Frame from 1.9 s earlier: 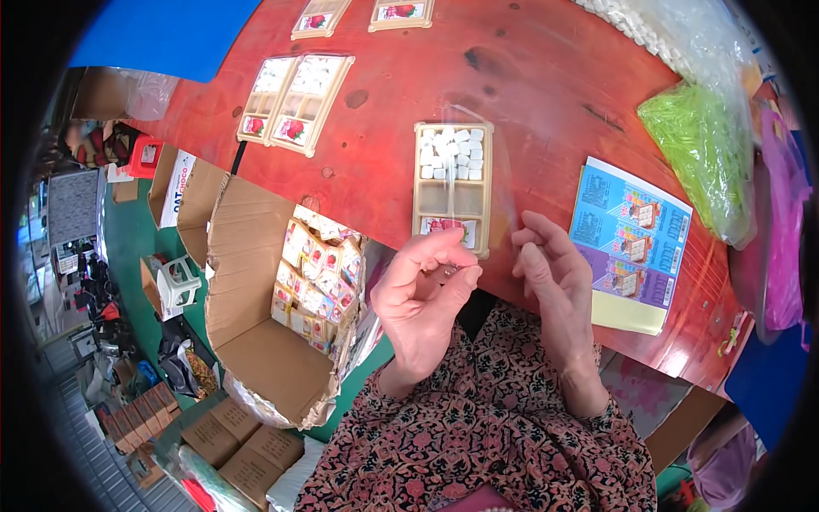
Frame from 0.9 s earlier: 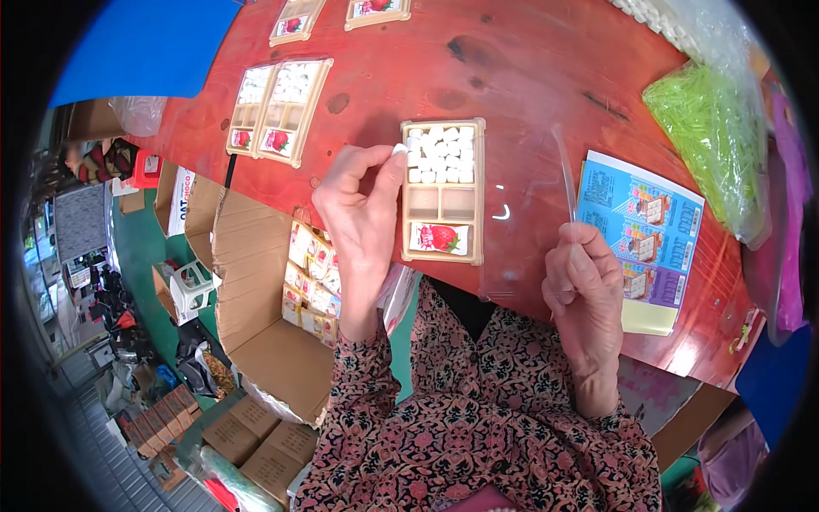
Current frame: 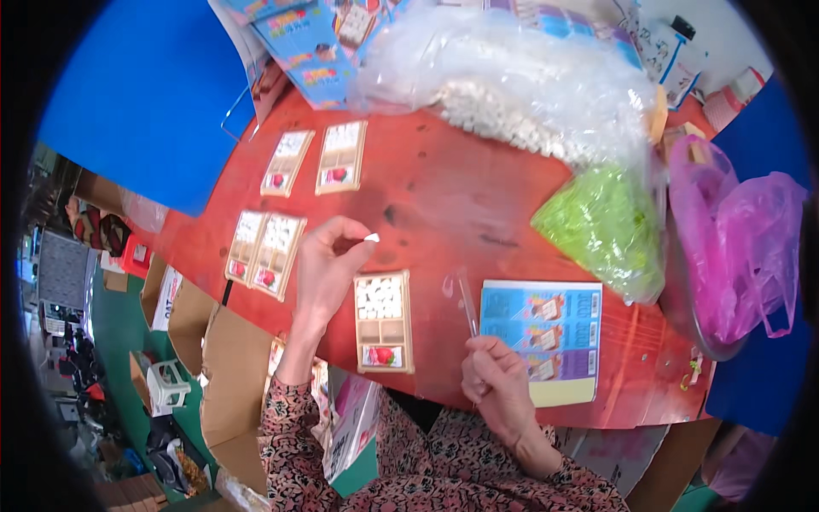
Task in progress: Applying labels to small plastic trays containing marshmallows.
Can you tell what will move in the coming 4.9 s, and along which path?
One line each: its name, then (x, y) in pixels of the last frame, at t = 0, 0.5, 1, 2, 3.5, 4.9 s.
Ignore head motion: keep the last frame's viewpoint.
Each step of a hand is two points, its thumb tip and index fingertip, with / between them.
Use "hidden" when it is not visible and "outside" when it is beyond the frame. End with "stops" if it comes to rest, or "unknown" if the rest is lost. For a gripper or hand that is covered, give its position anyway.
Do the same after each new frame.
clear plastic lid: (448, 333) (473, 340) (454, 339) (453, 341) (453, 339) (387, 322)
small white marshmallow: (372, 238) (371, 220) (355, 285) (371, 279) hidden hidden
left hand: (370, 245)/(368, 242) (368, 222)/(367, 224) (352, 291)/(348, 291) (363, 285)/(361, 279) (401, 351)/(373, 273) (364, 343)/(353, 315)
right hand: (478, 353)/(470, 345) (512, 352)/(501, 344) (494, 352)/(483, 345) (489, 353)/(479, 347) (489, 352)/(479, 346) (408, 354)/(415, 334)

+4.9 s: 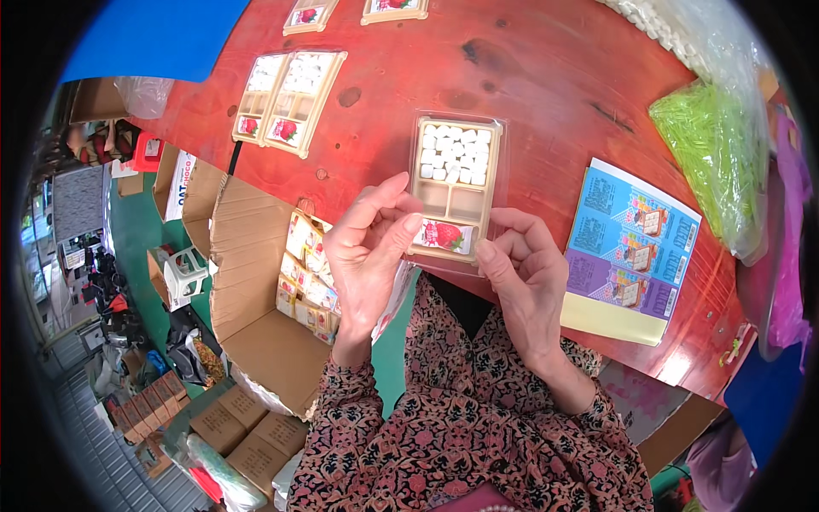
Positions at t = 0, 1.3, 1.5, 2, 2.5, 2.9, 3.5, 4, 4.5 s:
clear plastic lid: (456, 192) (541, 169) (541, 171) (542, 172) (540, 171) (537, 172) (458, 187) (443, 186) (445, 188)
left hand: (419, 218)/(406, 177) (440, 183)/(445, 168) (441, 184)/(446, 171) (432, 178)/(427, 165) (437, 179)/(435, 172) (444, 175)/(439, 164) (415, 222)/(403, 187) (408, 221)/(397, 198) (403, 236)/(401, 226)
right hand: (482, 241)/(489, 213) (554, 228)/(557, 219) (553, 227)/(556, 219) (556, 225)/(560, 220) (555, 226)/(560, 221) (552, 231)/(558, 224) (470, 248)/(476, 236) (467, 233)/(488, 180) (464, 256)/(461, 194)

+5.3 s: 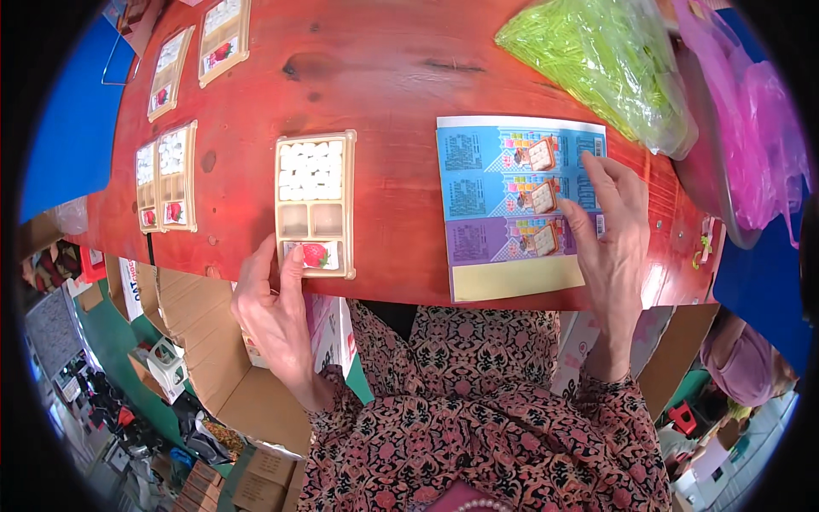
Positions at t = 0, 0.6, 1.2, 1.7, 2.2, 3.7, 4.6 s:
stack of label sheets: (522, 207) (511, 235) (495, 281) (546, 264) (551, 242) (589, 230) (588, 235)
blue label strip: (525, 152) (480, 195) (442, 274) (492, 280) (521, 273) (563, 307) (551, 295)
left hand: (290, 249)/(276, 241) (457, 209)/(445, 145) (468, 201)/(463, 186) (468, 215)/(470, 197) (469, 217)/(478, 212) (532, 243)/(535, 235) (521, 232)/(521, 226)
right hand: (572, 202)/(597, 155) (539, 238)/(579, 160) (548, 233)/(571, 183) (595, 207)/(604, 150) (594, 206)/(614, 166) (551, 248)/(549, 239) (546, 233)/(548, 233)

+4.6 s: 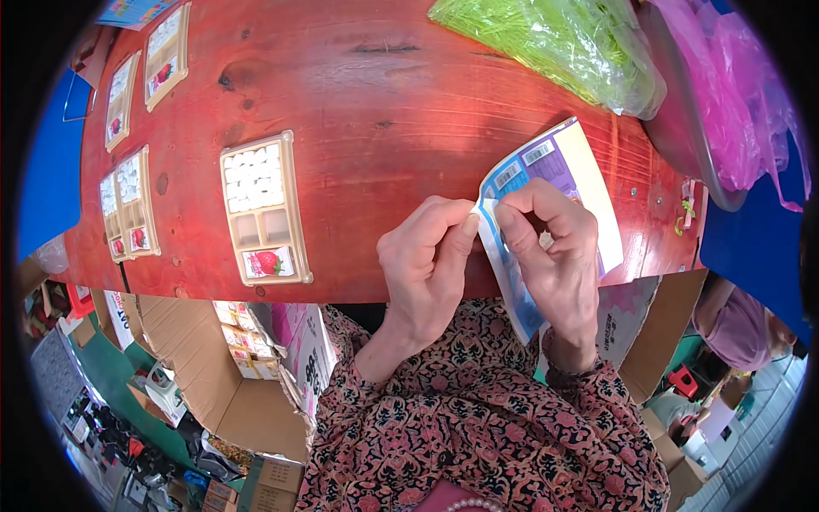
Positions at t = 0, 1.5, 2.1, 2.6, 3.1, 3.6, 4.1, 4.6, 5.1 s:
beige plastic tray of marshmallows: (264, 211) (264, 211) (264, 211) (264, 211) (272, 278) (274, 286) (241, 343) (288, 443) (320, 429)
clear plastic lid: (264, 211) (264, 211) (264, 211) (264, 211) (272, 278) (274, 286) (249, 361) hidden hidden
stack of label sheets: (550, 211) (585, 188) stops
blue label strip: (514, 282) (301, 288) (265, 230) (275, 222) (286, 296) (294, 298) (307, 339) (312, 410) (341, 403)
left hand: (474, 216)/(475, 209) (254, 305)/(254, 273) (218, 244)/(218, 242) (232, 228)/(229, 232) (258, 309)/(254, 309) (282, 320)/(276, 290) (277, 372)/(252, 330) (256, 413)/(281, 404) (285, 412)/(305, 401)
right hand: (503, 213)/(506, 214) (355, 285)/(346, 242) (308, 233)/(313, 185) (308, 210)/(321, 185) (307, 274)/(309, 252) (309, 286)/(305, 252) (314, 355)/(310, 329) (350, 417)/(321, 405) (366, 401)/(328, 387)

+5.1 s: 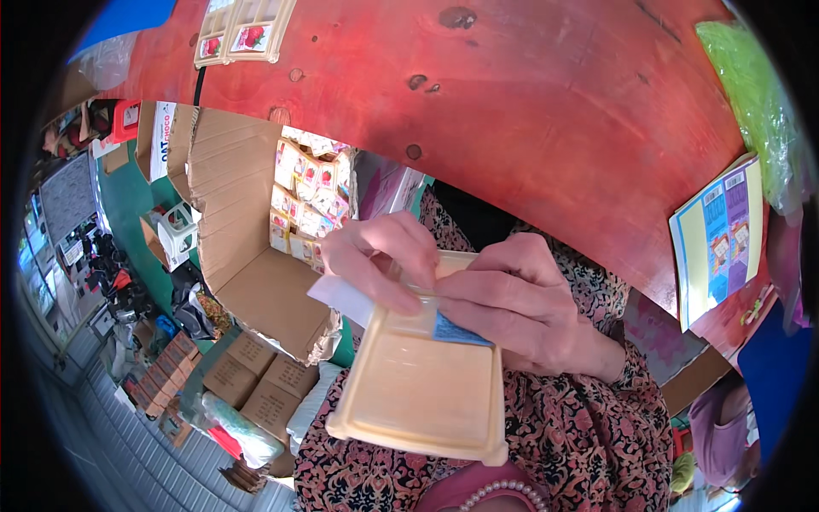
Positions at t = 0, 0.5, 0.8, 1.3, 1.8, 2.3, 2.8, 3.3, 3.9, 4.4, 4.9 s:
beige plastic tray of marshmallows: (425, 356) (513, 334) (517, 324) (517, 313) (520, 305) (528, 297) (529, 301) (522, 297) (536, 301) (521, 311) (516, 314)
blue label strip: (458, 329) (520, 304) (507, 306) (512, 298) (515, 295) (524, 288) (524, 292) (519, 292) (531, 289) (520, 289) (517, 293)
left hand: (378, 316)/(406, 310) (428, 325)/(453, 295) (472, 321)/(482, 300) (486, 318)/(495, 291) (496, 307)/(491, 285) (514, 304)/(498, 278) (511, 314)/(502, 282) (512, 312)/(503, 276) (503, 355)/(512, 289) (489, 302)/(503, 279) (488, 296)/(498, 281)
right hand: (475, 335)/(453, 305) (526, 321)/(515, 292) (531, 319)/(528, 297) (525, 305)/(528, 290) (522, 291)/(528, 284) (531, 281)/(537, 276) (525, 292)/(531, 283) (523, 282)/(533, 286) (533, 293)/(538, 266) (527, 301)/(524, 272) (525, 306)/(522, 283)

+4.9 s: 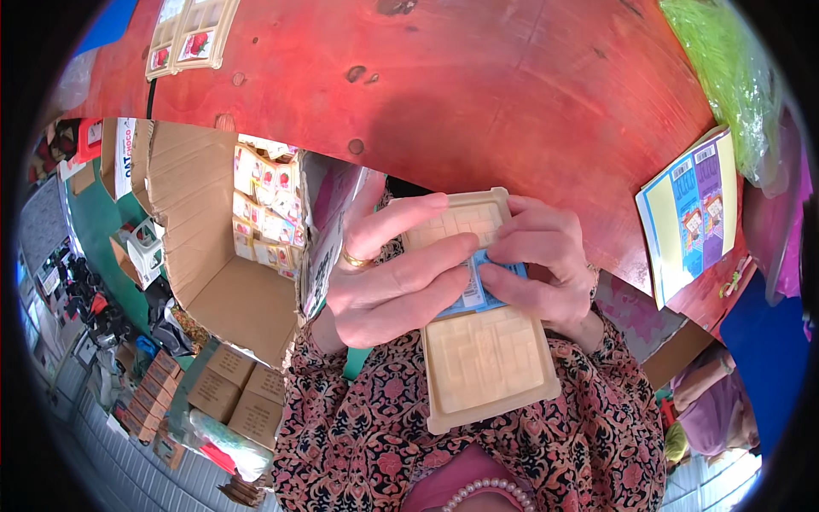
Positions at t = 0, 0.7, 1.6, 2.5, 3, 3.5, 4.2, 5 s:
beige plastic tray of marshmallows: (476, 307) (476, 287) (478, 246) (492, 175) (472, 181) (469, 170) (471, 163) (481, 164)
blue label strip: (476, 284) (482, 266) (489, 231) (483, 185) (469, 186) (468, 170) (470, 165) (486, 163)
left hand: (447, 290)/(454, 274) (446, 276)/(452, 266) (459, 236)/(464, 222) (467, 214)/(462, 189) (436, 203)/(437, 190) (442, 210)/(455, 189) (438, 213)/(456, 188) (466, 229)/(470, 188)
right hand: (487, 297)/(478, 275) (491, 296)/(493, 273) (502, 255)/(516, 239) (506, 208)/(504, 173) (485, 198)/(484, 176) (480, 180)/(481, 157) (483, 173)/(494, 140) (527, 151)/(507, 131)

